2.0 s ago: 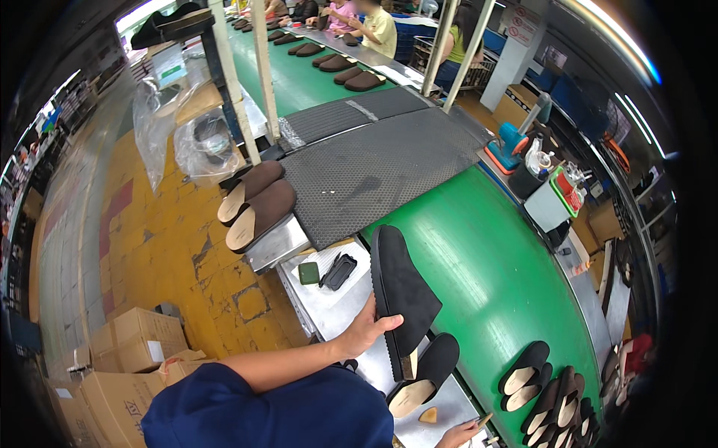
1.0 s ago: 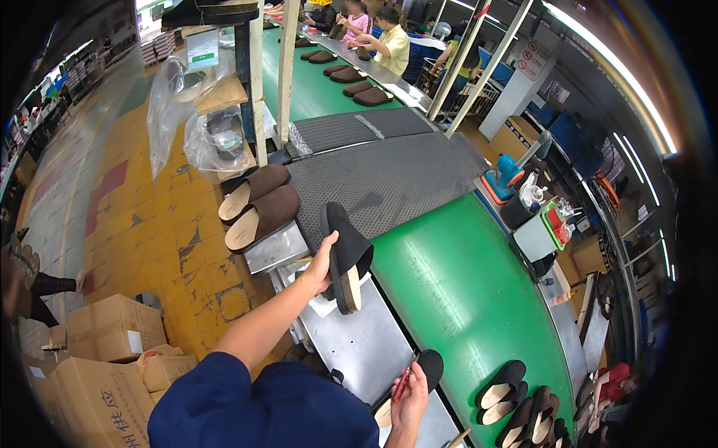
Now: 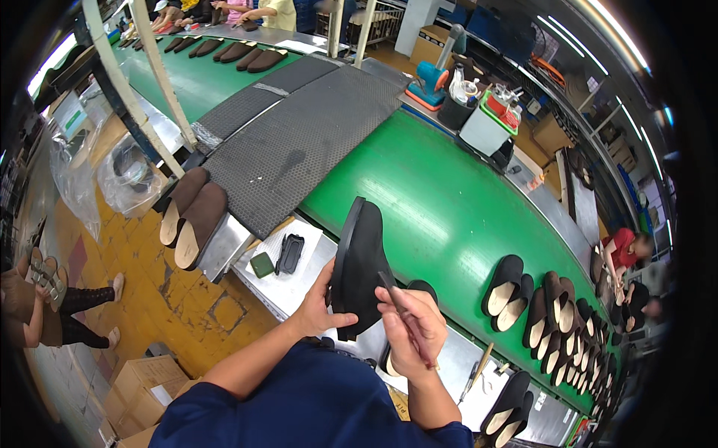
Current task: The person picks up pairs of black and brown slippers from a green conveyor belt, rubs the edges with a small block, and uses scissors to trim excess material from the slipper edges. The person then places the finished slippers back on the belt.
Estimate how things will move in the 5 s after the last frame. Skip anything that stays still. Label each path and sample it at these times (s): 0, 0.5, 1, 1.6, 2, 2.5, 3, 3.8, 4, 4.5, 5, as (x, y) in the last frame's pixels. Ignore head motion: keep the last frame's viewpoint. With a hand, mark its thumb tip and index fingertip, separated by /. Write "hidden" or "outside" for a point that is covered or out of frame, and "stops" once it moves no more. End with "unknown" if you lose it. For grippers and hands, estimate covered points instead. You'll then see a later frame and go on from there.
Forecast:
black slipper with tan insole: (359, 269) (368, 280) (363, 287) (374, 282) (372, 275) (363, 275) (354, 275) (364, 278) (373, 283) (390, 284) (382, 287)
red thread snips: (406, 319) (407, 343) (395, 359) (385, 373) (372, 365) (443, 347) (460, 353) (454, 359) (443, 360) (381, 365) (372, 379)
left hand: (356, 321)/(343, 256) (361, 343)/(353, 267) (356, 337)/(347, 267) (360, 350)/(363, 281) (360, 344)/(362, 279) (356, 293)/(361, 265) (341, 259)/(361, 263) (336, 254)/(377, 263) (345, 263)/(385, 273) (346, 288)/(392, 293) (338, 289)/(386, 297)
right hand: (382, 313)/(392, 288) (381, 319)/(392, 307) (372, 332)/(385, 319) (358, 347)/(372, 337) (358, 343)/(366, 332) (433, 335)/(436, 325) (460, 349)/(450, 352) (448, 360)/(438, 364) (439, 350)/(439, 352) (370, 344)/(379, 335) (363, 362)/(370, 352)

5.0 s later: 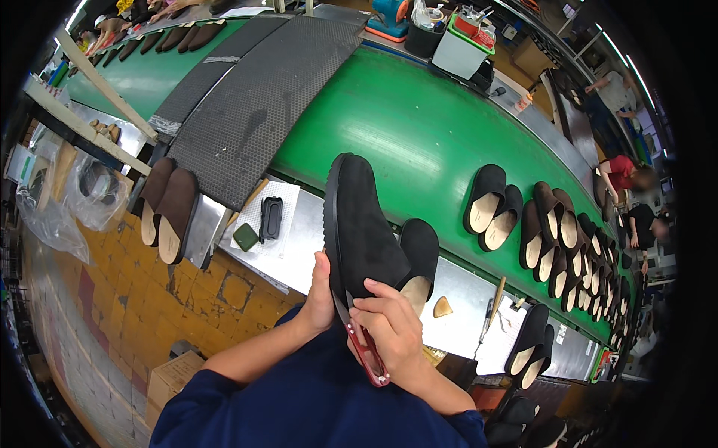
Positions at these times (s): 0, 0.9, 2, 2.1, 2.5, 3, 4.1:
black slipper with tan insole: (361, 235) (330, 253) (361, 244) (361, 245) (344, 205) (357, 205) (350, 241)
black slipper with tan insole: (418, 267) (415, 274) (434, 265) (433, 265) (447, 242) (441, 237) (400, 261)
red thread snips: (363, 345) (457, 301) stops
left hand: (310, 247)/(371, 245) (323, 263)/(311, 258) (353, 280)/(368, 261) (351, 282)/(366, 258) (324, 252)/(311, 218) (328, 256)/(311, 216) (327, 232)/(350, 234)
right hand: (355, 325)/(358, 313) (421, 300)/(431, 291) (394, 287)/(386, 277) (393, 287)/(392, 272) (442, 285)/(464, 272) (430, 287)/(454, 276) (422, 264)/(400, 260)

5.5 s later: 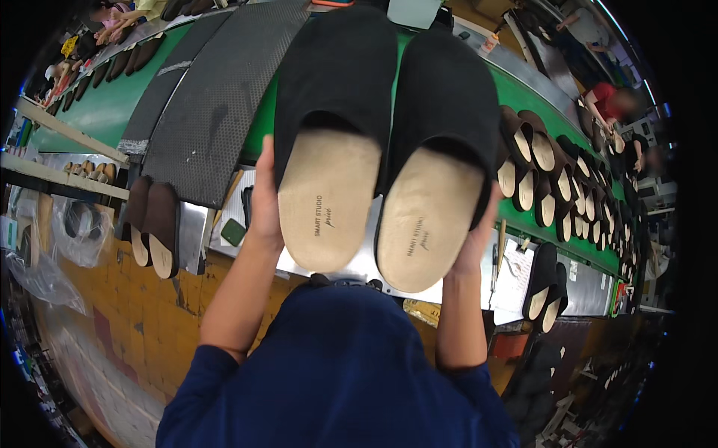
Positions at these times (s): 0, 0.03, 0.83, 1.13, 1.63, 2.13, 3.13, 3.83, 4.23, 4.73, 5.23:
black slipper with tan insole: (333, 140) (337, 145) (340, 155) (336, 161) (327, 158) (332, 166) (269, 199) (233, 35) stops
black slipper with tan insole: (440, 160) (432, 167) (424, 177) (418, 179) (408, 182) (425, 189) (313, 186) (252, 14) stops
black slipper with tan insole: (456, 130) (456, 130) (456, 130) (456, 130) (456, 130) (456, 130) (456, 130) (412, 112) (375, 102) (415, 106) (300, 183)
black slipper with tan insole: (490, 147) (490, 147) (490, 147) (490, 147) (490, 147) (490, 147) (490, 147) (434, 92) (409, 49) (388, 5) (384, 191)
left hand: (267, 143)/(326, 137) (272, 140)/(329, 136) (291, 137)/(336, 132) (291, 140)/(335, 136) (288, 145)/(333, 137) (275, 175)/(309, 157) (275, 174)/(289, 174) (339, 115)/(344, 116) (382, 157)/(348, 139) (391, 167)/(368, 129) (304, 210)/(303, 199)
right hand: (480, 186)/(442, 160) (479, 181)/(436, 157) (475, 175)/(422, 156) unknown

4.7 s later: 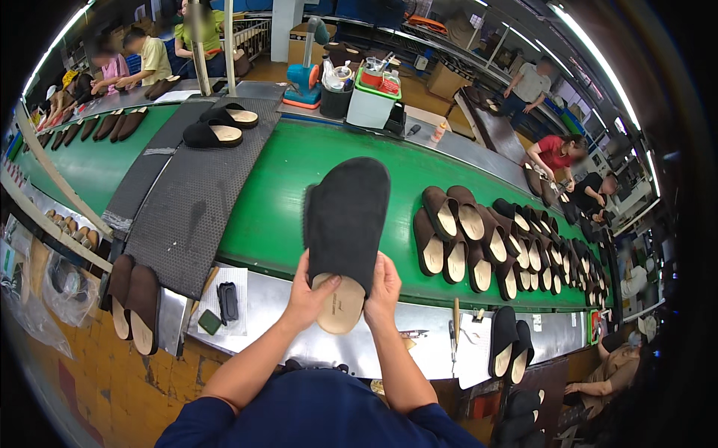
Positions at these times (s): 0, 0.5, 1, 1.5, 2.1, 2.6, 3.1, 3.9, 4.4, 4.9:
black slipper with tan insole: (347, 243) (268, 294) (279, 275) (313, 267) (298, 286) (300, 288) (318, 290) (312, 295) (298, 301) (301, 296)
black slipper with tan insole: (311, 218) (334, 299) (346, 279) (382, 275) (370, 305) (382, 306) (389, 296) (401, 313) (399, 325) (402, 319)
left hand: (337, 278)/(321, 247) (270, 309)/(269, 300) (271, 297)/(273, 276) (287, 279)/(288, 250) (255, 268)/(297, 262) (261, 271)/(296, 264) (275, 266)/(315, 264) (273, 287)/(299, 275) (250, 297)/(284, 276) (245, 307)/(277, 281)
right hand: (376, 259)/(366, 246) (354, 311)/(366, 287) (373, 282)/(366, 271) (411, 277)/(396, 260) (403, 286)/(379, 266) (414, 294)/(401, 267) (422, 294)/(389, 280) (396, 309)/(382, 291) (417, 318)/(387, 303) (426, 326)/(405, 299)

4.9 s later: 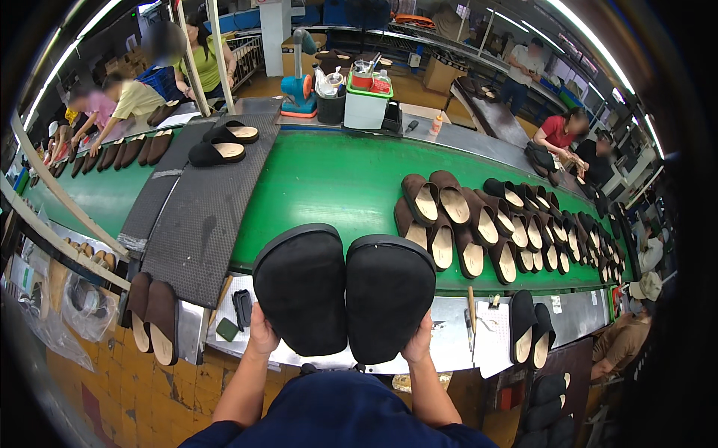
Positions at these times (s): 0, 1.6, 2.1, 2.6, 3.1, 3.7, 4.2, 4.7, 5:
black slipper with tan insole: (301, 290) (326, 302) (306, 321) (310, 331) stops
black slipper with tan insole: (389, 298) (405, 307) (394, 311) (373, 329) (367, 325) (367, 328) (378, 320) (381, 316) (393, 318)
left hand: (251, 304)/(279, 280) (272, 304)/(302, 289) (288, 293)/(288, 293) (330, 313)/(340, 295) (316, 300)/(294, 296) (324, 300)/(331, 276) (333, 301)/(336, 282) (336, 281)/(341, 271) (343, 283)/(346, 267)
right hand: (425, 310)/(404, 287) (438, 309)/(415, 288) (432, 309)/(406, 296) (418, 316)/(388, 311) (417, 312)/(387, 307) (413, 308)/(381, 314) (419, 302)/(389, 300) (433, 307)/(401, 310) (442, 307)/(406, 305)

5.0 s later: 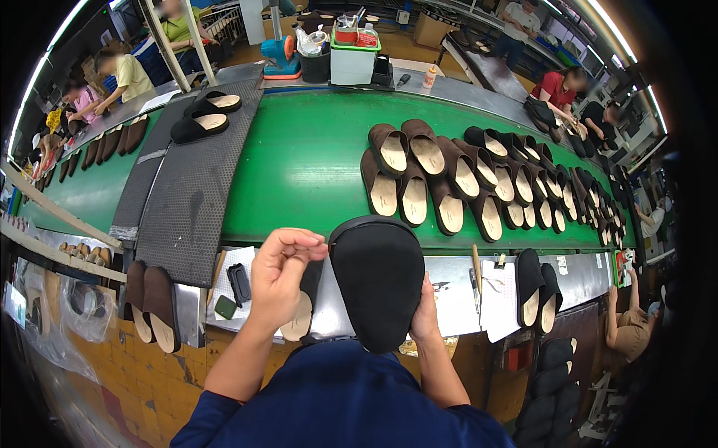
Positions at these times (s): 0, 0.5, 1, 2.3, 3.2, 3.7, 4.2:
red thread snips: (439, 287) (439, 287) (439, 287) (459, 281) (445, 258) (479, 253) (463, 274)
black slipper with tan insole: (377, 282) (375, 277) (343, 275) (367, 303) (372, 304) (384, 301) (383, 304)
left hand: (310, 250)/(312, 232) (311, 248)/(323, 224) (332, 257)/(319, 226) (372, 314)/(343, 267) (369, 304)/(340, 261) (400, 308)/(370, 271) (407, 314)/(378, 276)
right hand: (429, 270)/(391, 268) (426, 269)/(392, 270) (408, 282)/(405, 271) (410, 286)/(433, 261) (424, 268)/(425, 271) (453, 267)/(462, 256) (416, 294)/(433, 274)

